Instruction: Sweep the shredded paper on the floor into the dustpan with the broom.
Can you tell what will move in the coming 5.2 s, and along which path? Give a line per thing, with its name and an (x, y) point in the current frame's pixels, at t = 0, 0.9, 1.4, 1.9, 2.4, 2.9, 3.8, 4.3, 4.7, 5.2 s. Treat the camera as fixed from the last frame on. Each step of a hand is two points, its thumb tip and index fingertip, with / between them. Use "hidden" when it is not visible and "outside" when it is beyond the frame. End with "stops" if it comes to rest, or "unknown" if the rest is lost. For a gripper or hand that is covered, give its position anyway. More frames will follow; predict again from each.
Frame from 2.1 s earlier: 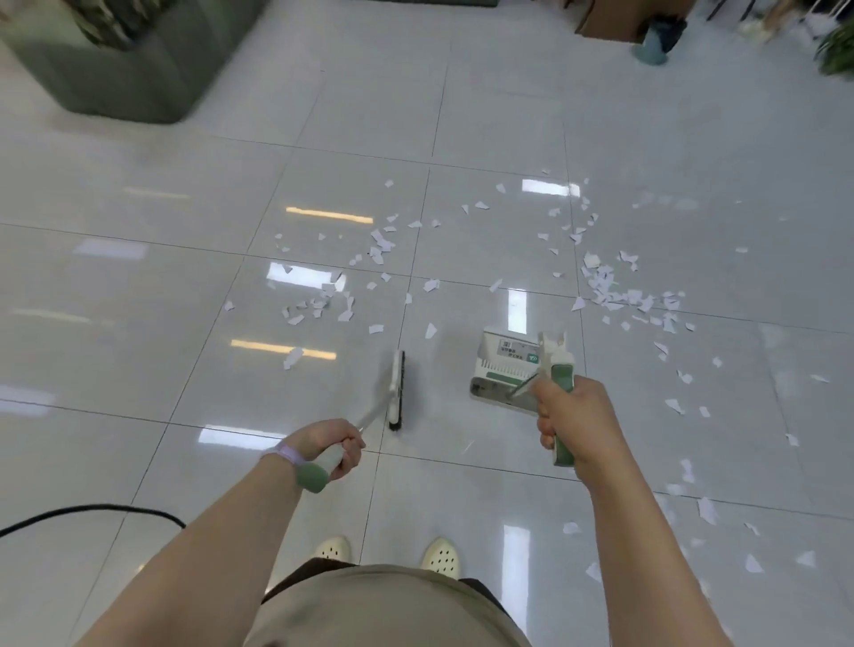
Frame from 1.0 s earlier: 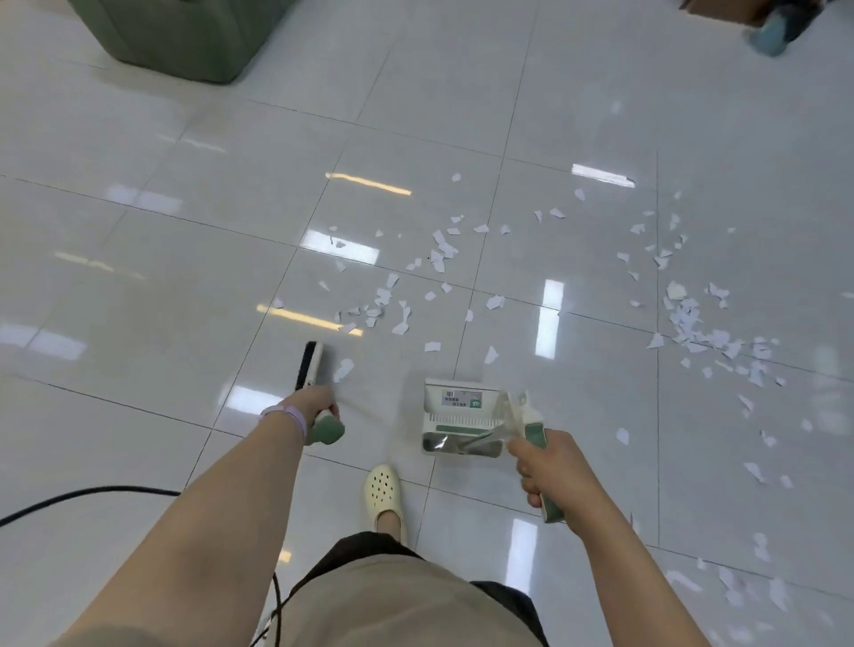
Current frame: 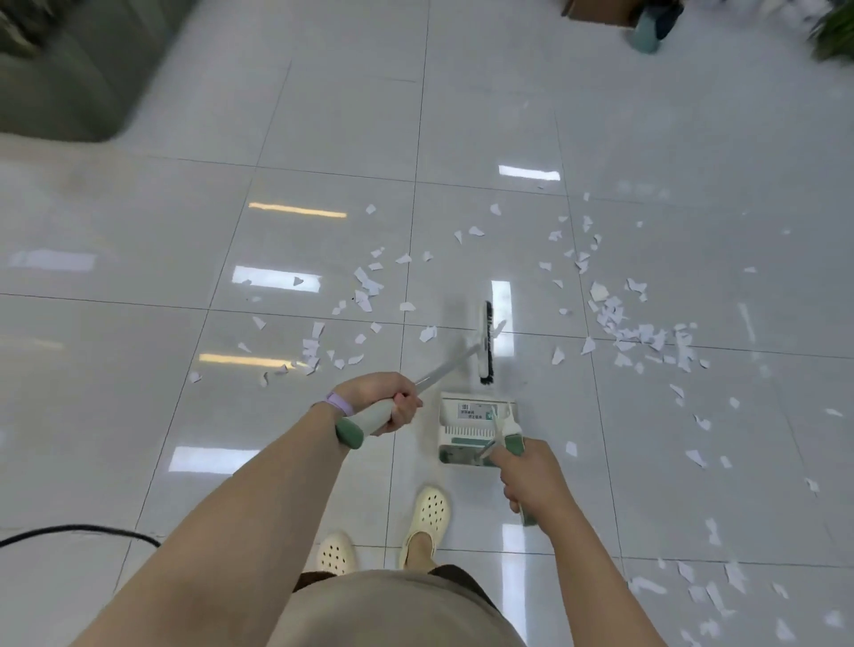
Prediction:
broom with green-tipped handle: (456, 360) (84, 380) (109, 346) (300, 316) (410, 321) (252, 287) (230, 204) (425, 217) (474, 216) (342, 170)
white and green long-handled dustpan: (476, 430) (284, 359) (241, 335) (359, 349) (484, 387) (451, 346) (337, 203) (492, 195) (561, 218) (499, 191)
left hand: (414, 403)/(418, 404) (81, 415)/(76, 408) (149, 390)/(155, 384) (304, 367)/(309, 361) (365, 350)/(358, 343) (224, 326)/(218, 320) (263, 240)/(266, 235) (415, 255)/(418, 250) (435, 250)/(432, 240) (335, 202)/(333, 191)
right hand: (496, 457)/(495, 466) (330, 370)/(332, 378) (304, 394)/(303, 395) (379, 413)/(380, 416) (488, 419)/(486, 423) (455, 355)/(449, 363) (371, 251)/(371, 249) (502, 257)/(504, 254) (553, 260)/(558, 259) (513, 225)/(517, 225)

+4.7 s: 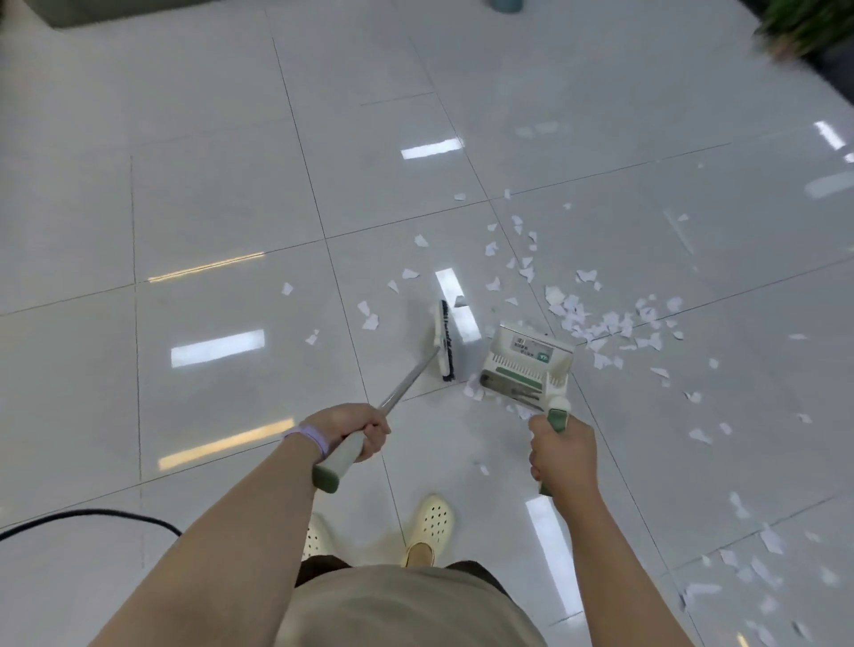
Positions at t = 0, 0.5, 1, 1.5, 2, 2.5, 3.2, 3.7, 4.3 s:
broom with green-tipped handle: (416, 372) (225, 387) (246, 333) (365, 265) (343, 215) (221, 217) (377, 198) (520, 202) (386, 92)
white and green long-handled dustpan: (526, 368) (438, 349) (359, 287) (451, 253) (430, 231) (338, 185) (472, 171) (609, 161) (498, 122)
left hand: (384, 438)/(376, 427) (232, 434)/(223, 425) (249, 377)/(248, 368) (360, 314)/(361, 304) (308, 273)/(301, 266) (229, 257)/(223, 253) (380, 238)/(385, 235) (480, 232)/(481, 227) (365, 123)/(357, 109)
right hand: (536, 429)/(543, 434) (470, 387)/(476, 395) (415, 325)/(419, 329) (466, 318)/(467, 322) (439, 281)/(439, 287) (390, 236)/(397, 237) (498, 227)/(505, 227) (588, 226)/(589, 236) (498, 151)/(495, 153)

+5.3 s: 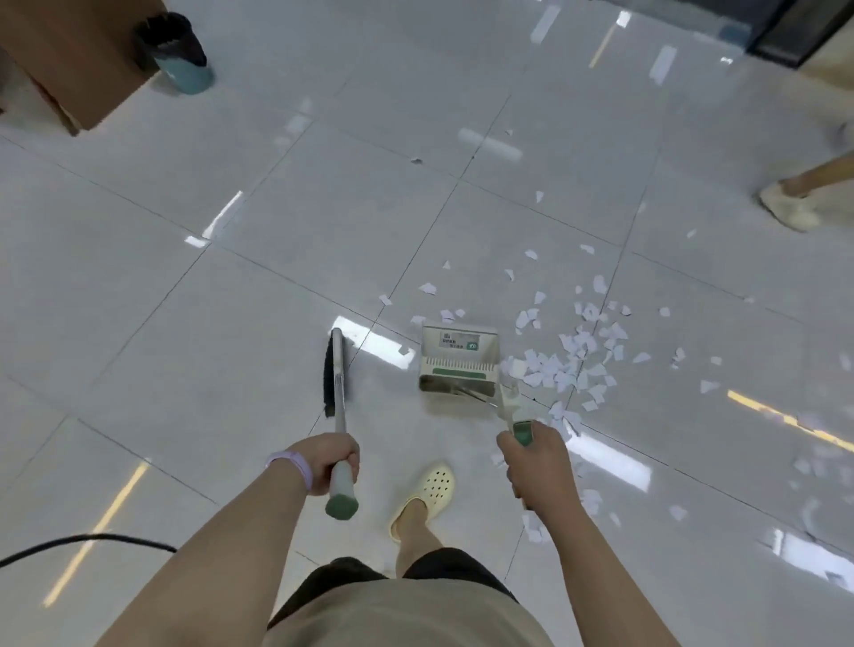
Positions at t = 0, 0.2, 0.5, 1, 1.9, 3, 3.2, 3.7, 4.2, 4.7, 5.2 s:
broom with green-tipped handle: (340, 403) (433, 379) (520, 352) (386, 269) (375, 237) (447, 122) (399, 79) (364, 45) (385, 52) (392, 36) (429, 21)
white and green long-handled dustpan: (459, 363) (534, 346) (640, 341) (570, 293) (464, 233) (593, 159) (525, 122) (451, 103) (461, 93) (484, 91) (491, 93)
left hand: (353, 467)/(352, 458) (427, 442)/(427, 432) (468, 408)/(463, 395) (361, 322)/(354, 310) (363, 283)/(368, 278) (421, 157)/(419, 144) (388, 119)/(385, 107) (339, 72)/(336, 58) (363, 85)/(362, 72) (376, 61)/(373, 46) (423, 44)/(424, 38)
right hand: (508, 443)/(518, 453) (563, 420)/(570, 433) (632, 415)/(646, 428) (569, 347)/(575, 360) (469, 308)/(470, 317) (619, 167)/(602, 181) (550, 144)/(546, 148) (459, 128)/(456, 132) (475, 118)/(473, 125) (476, 110)/(475, 120) (489, 117)/(489, 129)

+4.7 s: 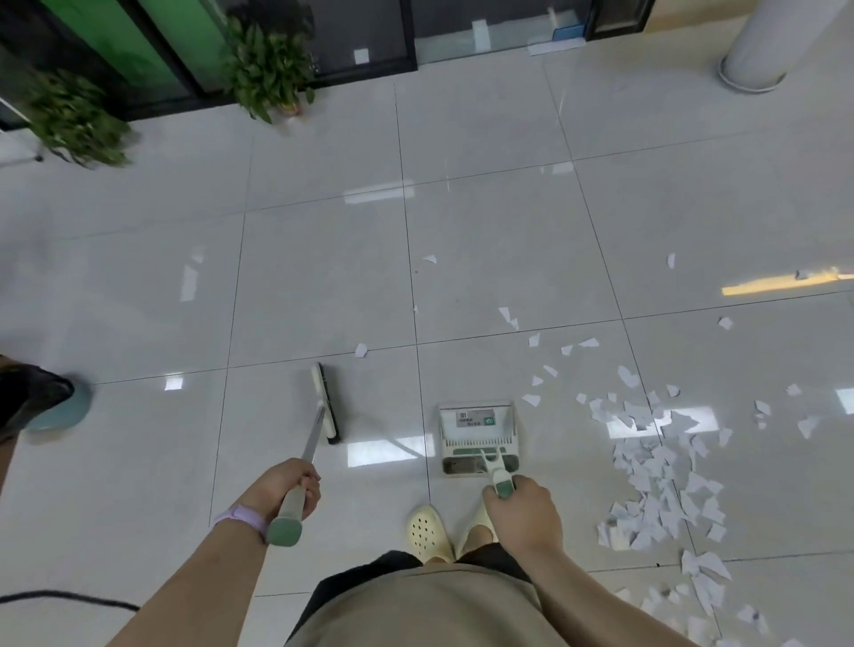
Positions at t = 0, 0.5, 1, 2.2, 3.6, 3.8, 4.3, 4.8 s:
broom with green-tipped handle: (316, 430) (342, 356) (515, 340) (367, 195) (616, 194) (545, 152) (507, 169) (611, 137)
white and green long-handled dustpan: (479, 440) (481, 420) (497, 362) (486, 279) (573, 276) (559, 265) (537, 234) (561, 226)
left hand: (317, 484)/(305, 476) (352, 388)/(351, 385) (504, 405)/(510, 403) (363, 234)/(368, 232) (561, 212)/(563, 199) (522, 185)/(526, 177) (502, 213)/(508, 207) (555, 154)/(550, 145)
right hand: (493, 489)/(499, 506) (511, 483)/(519, 494) (473, 501)/(478, 514) (499, 330)/(499, 332) (529, 298)/(529, 308) (532, 301)/(533, 306) (516, 313)/(514, 315) (529, 298)/(519, 294)

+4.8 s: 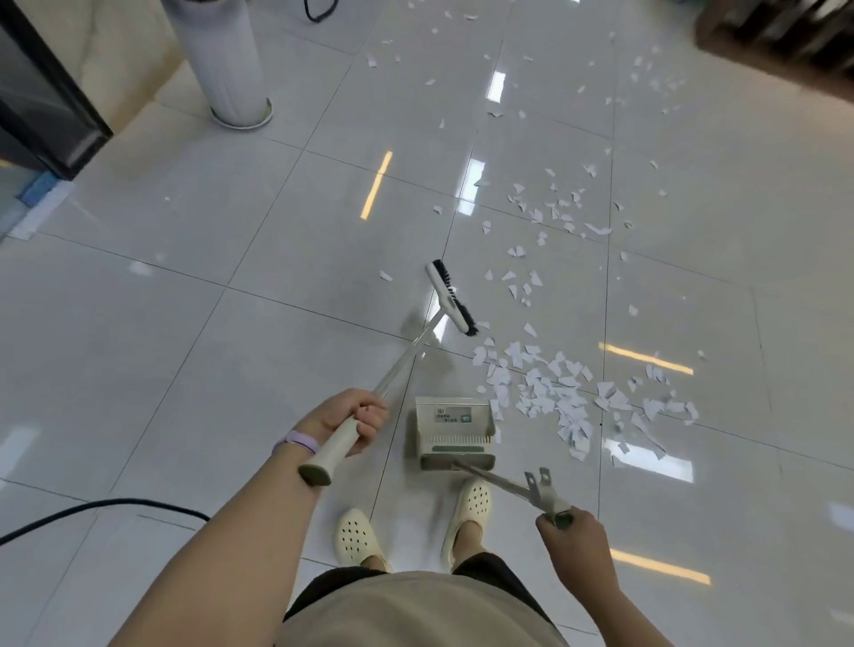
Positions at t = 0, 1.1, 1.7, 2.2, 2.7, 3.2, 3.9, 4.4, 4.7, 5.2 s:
broom with green-tipped handle: (411, 350) (397, 534) (444, 436) (297, 455) (251, 397) (323, 269) (456, 161) (537, 136) (558, 195) (491, 305)
white and green long-handled dustpan: (455, 435) (476, 470) (601, 405) (463, 406) (389, 327) (442, 229) (544, 175) (586, 172) (631, 224) (549, 361)
left hand: (394, 412)/(372, 406) (425, 594)/(419, 586) (447, 497)/(436, 491) (314, 513)/(296, 512) (275, 446)/(255, 440) (347, 308)/(343, 298) (472, 198)/(474, 196) (490, 167)/(492, 159) (503, 197)/(509, 184) (452, 268)/(454, 267)
right hand: (546, 526)/(554, 545) (598, 509)/(621, 525) (642, 490)/(656, 510) (519, 470)/(532, 489) (455, 389)/(463, 400) (485, 265)/(492, 271) (576, 238)/(578, 248) (583, 228)/(572, 236) (575, 268)/(569, 264) (487, 362)/(482, 357)

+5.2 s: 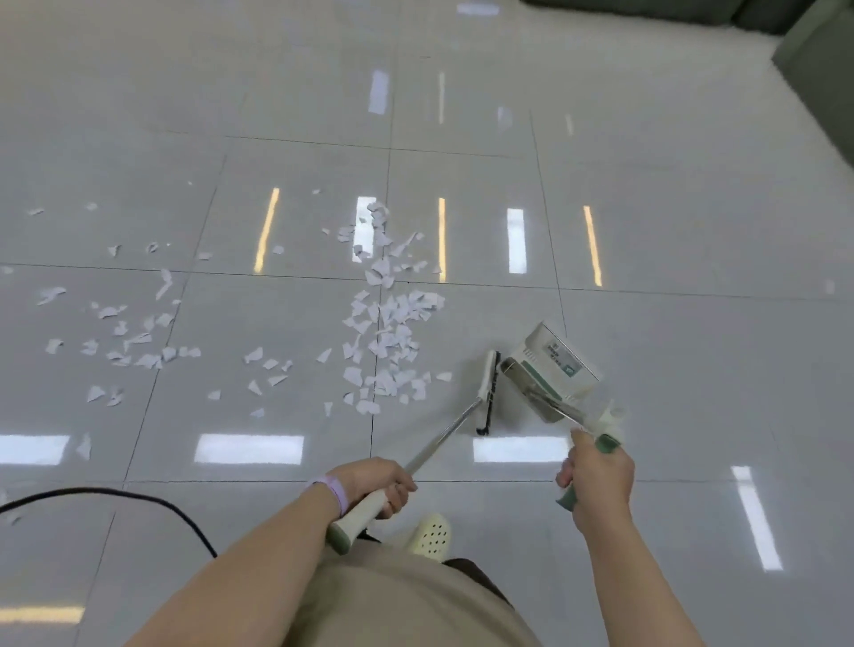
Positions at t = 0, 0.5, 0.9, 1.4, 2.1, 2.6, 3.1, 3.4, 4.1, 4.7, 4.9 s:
broom with green-tipped handle: (447, 434) (379, 407) (203, 394) (153, 352) (412, 331) (340, 310) (239, 307) (350, 264) (452, 231) (331, 200) (287, 201)
white and green long-handled dustpan: (550, 374) (483, 429) (384, 398) (311, 356) (488, 331) (447, 298) (420, 282) (471, 258) (522, 216) (415, 185) (412, 169)
shredded white paper scraps: (387, 331) (362, 329) (311, 307) (375, 297) (375, 297) (369, 284) (379, 251) (379, 251) (379, 251) (349, 207) (289, 200)
left hand: (410, 496)/(406, 492) (355, 431)/(354, 437) (164, 418)/(163, 423) (146, 396)/(143, 395) (392, 358)/(386, 353) (313, 339)/(312, 336) (258, 362)/(266, 362) (336, 306)/(333, 303) (433, 248)/(428, 241) (303, 217)/(298, 211) (270, 224)/(267, 218)
right hand: (574, 438)/(578, 446) (501, 504)/(501, 514) (399, 460)/(396, 471) (366, 434)/(370, 447) (497, 401)/(499, 410) (471, 356)/(476, 364) (459, 333)/(462, 343) (487, 299)/(484, 309) (515, 276)/(519, 279) (433, 227)/(433, 230) (430, 212)/(431, 216)

